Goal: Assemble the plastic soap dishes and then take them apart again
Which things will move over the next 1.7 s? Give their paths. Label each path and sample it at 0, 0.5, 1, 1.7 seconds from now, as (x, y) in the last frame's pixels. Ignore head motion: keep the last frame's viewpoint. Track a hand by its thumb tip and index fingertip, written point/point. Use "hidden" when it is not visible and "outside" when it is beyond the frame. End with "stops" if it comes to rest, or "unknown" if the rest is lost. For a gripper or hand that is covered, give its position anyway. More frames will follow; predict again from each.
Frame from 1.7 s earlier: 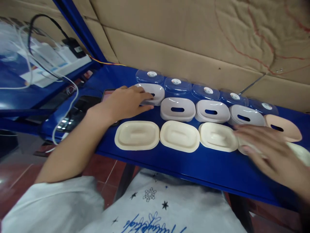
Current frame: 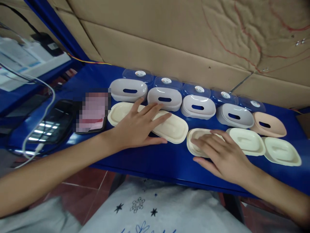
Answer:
cream soap dish base: (205, 143) (204, 132) stops
cream soap dish base: (246, 142) (246, 142) (241, 141) (240, 138)
left hand: (166, 139)/(171, 115) (174, 142)/(181, 119) (177, 136)/(180, 114) (173, 149)/(183, 144)
right hand: (195, 155)/(190, 140) (204, 149)/(196, 132) (221, 130)/(220, 113) (230, 143)/(225, 137)

